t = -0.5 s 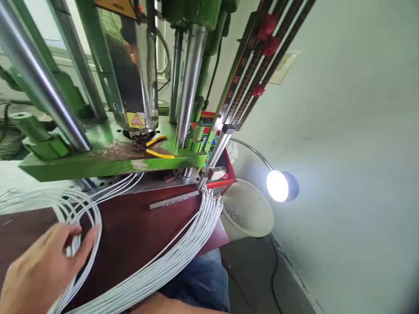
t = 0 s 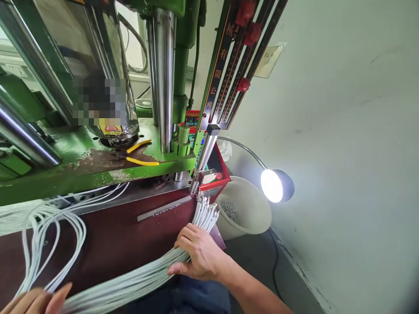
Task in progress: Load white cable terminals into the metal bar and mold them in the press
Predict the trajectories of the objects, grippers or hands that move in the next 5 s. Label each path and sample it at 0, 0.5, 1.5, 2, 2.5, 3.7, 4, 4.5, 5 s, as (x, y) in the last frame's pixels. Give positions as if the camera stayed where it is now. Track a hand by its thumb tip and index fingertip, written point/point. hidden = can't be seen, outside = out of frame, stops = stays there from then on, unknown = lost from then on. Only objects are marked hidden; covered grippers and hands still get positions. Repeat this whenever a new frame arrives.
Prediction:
flat metal bar: (165, 208) (165, 208) (165, 208) (165, 208) (165, 208) (165, 208) (163, 211) (169, 215) (174, 230)
small bunch of white cables with bare terminals: hidden hidden (129, 272) (186, 276) (188, 275) (180, 293) (173, 297) (170, 299) (176, 299)
thick bundle of white cables: (160, 270) (165, 266) (127, 297) stops
right hand: (161, 286)/(173, 252) (177, 272)/(186, 241) (164, 242)/(152, 251) (187, 234)/(176, 248) (176, 246)/(164, 271) (158, 256)/(144, 248) (163, 218)/(164, 206) (167, 225)/(164, 218) (177, 232)/(165, 225)

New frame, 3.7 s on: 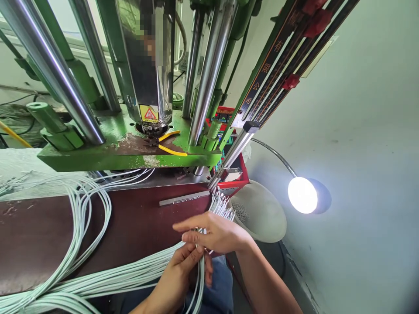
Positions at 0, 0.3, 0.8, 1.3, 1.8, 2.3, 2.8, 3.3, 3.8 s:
flat metal bar: (184, 198) (182, 199) (192, 204) (197, 218) (193, 221) (190, 221) (192, 221) (197, 217) (193, 219)
small bunch of white cables with bare terminals: (200, 277) (193, 279) (189, 280) (196, 281) (194, 285) (191, 285) (196, 281) (194, 285) (190, 286)
left hand: (205, 245)/(211, 264) (199, 243)/(200, 244) (200, 244)/(203, 244) (207, 243)/(203, 258) (209, 247)/(201, 260) (206, 251)/(200, 259) (207, 240)/(207, 255) (188, 234)/(199, 238) (199, 237)/(196, 256)
right hand: (183, 239)/(169, 229) (182, 206)/(183, 195) (191, 213)/(186, 205) (200, 221)/(187, 212) (196, 223)/(185, 214) (194, 224)/(182, 214) (197, 224)/(186, 214) (203, 221)/(192, 214) (198, 223)/(185, 214)

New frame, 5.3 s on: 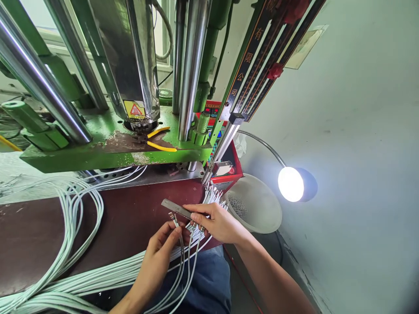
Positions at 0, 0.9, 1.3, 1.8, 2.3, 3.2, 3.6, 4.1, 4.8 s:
small bunch of white cables with bare terminals: (184, 270) (183, 282) (182, 284) (185, 275) (187, 274) (183, 279) (182, 277) (187, 270) (187, 264)
left hand: (184, 230)/(185, 234) (185, 227)/(183, 245) (186, 227)/(182, 250) (180, 226)/(180, 226) (178, 225)/(175, 227) (179, 227)/(177, 248) (177, 224)/(174, 241) (193, 234)/(189, 244) (200, 267)/(207, 281)

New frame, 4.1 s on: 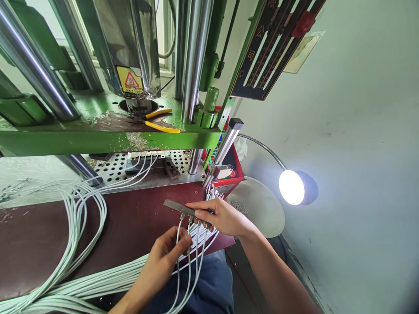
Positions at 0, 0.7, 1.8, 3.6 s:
flat metal bar: (189, 212) (187, 210) (171, 214) (161, 206)
small bunch of white cables with bare terminals: (189, 271) (189, 265) (175, 253) (163, 222)
small bunch of white cables with molded ends: (89, 194) (89, 194) (89, 194) (134, 180)
left hand: (195, 236)/(191, 247) (203, 270)/(209, 284) unknown
right hand: (195, 216)/(183, 208) (194, 214)/(183, 207) (181, 219)/(176, 217) (168, 152)/(167, 159)

